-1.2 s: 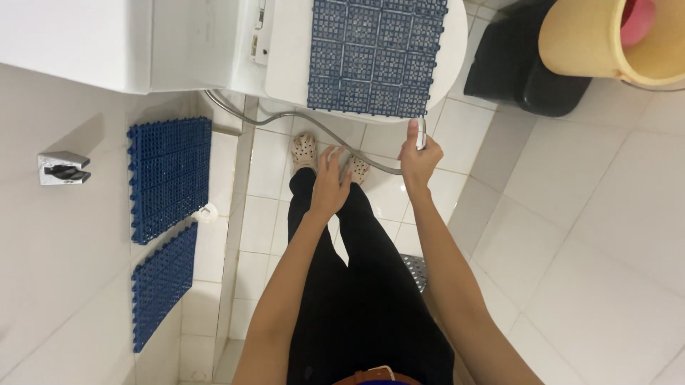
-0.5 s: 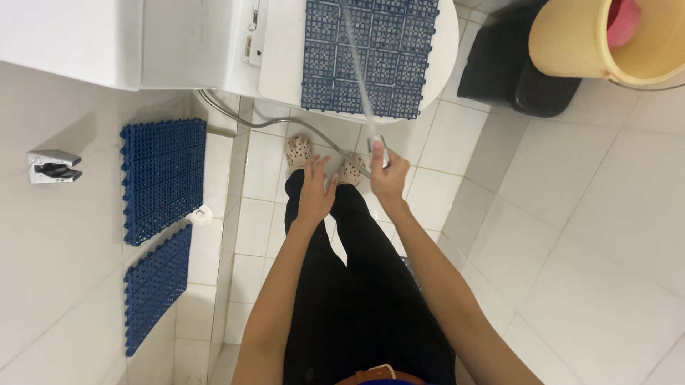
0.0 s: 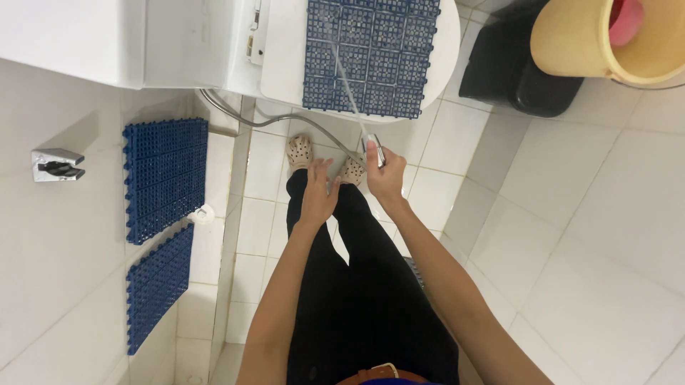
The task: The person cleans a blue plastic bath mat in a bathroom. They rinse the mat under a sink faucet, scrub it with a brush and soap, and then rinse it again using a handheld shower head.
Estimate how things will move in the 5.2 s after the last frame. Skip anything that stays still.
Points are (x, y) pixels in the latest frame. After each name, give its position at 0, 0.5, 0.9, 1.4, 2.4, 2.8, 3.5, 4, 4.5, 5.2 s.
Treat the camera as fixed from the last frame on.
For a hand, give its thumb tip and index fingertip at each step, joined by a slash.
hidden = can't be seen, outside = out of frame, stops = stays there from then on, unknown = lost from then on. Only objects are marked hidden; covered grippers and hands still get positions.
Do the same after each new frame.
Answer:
chrome handheld sprayer: (376, 151) (373, 159) (408, 151) (419, 158) (413, 160) (427, 168) (382, 174) (366, 171) (378, 157) (371, 169)
right hand: (374, 141)/(373, 163) (372, 150)/(369, 168) (406, 143)/(397, 166) (419, 151)/(406, 173) (414, 152)/(401, 172) (427, 161)/(412, 182) (380, 167)/(377, 180) (365, 164)/(368, 180) (373, 151)/(373, 168) (365, 160)/(370, 171)

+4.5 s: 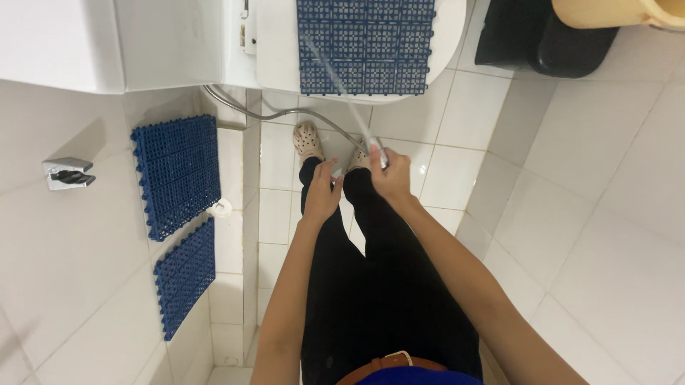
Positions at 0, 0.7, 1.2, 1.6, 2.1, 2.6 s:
chrome handheld sprayer: (378, 153) (373, 166) (375, 157) (386, 152) (403, 133) (409, 142)
left hand: (342, 177)/(336, 160) (346, 172)/(339, 154) (340, 129)/(341, 118) (363, 115)/(359, 100) (346, 113)/(336, 96) (333, 116)/(326, 105)
right hand: (372, 147)/(375, 165) (365, 157)/(372, 168) (366, 150)/(372, 164) (382, 142)/(387, 163) (403, 124)/(400, 145) (408, 133)/(408, 155)

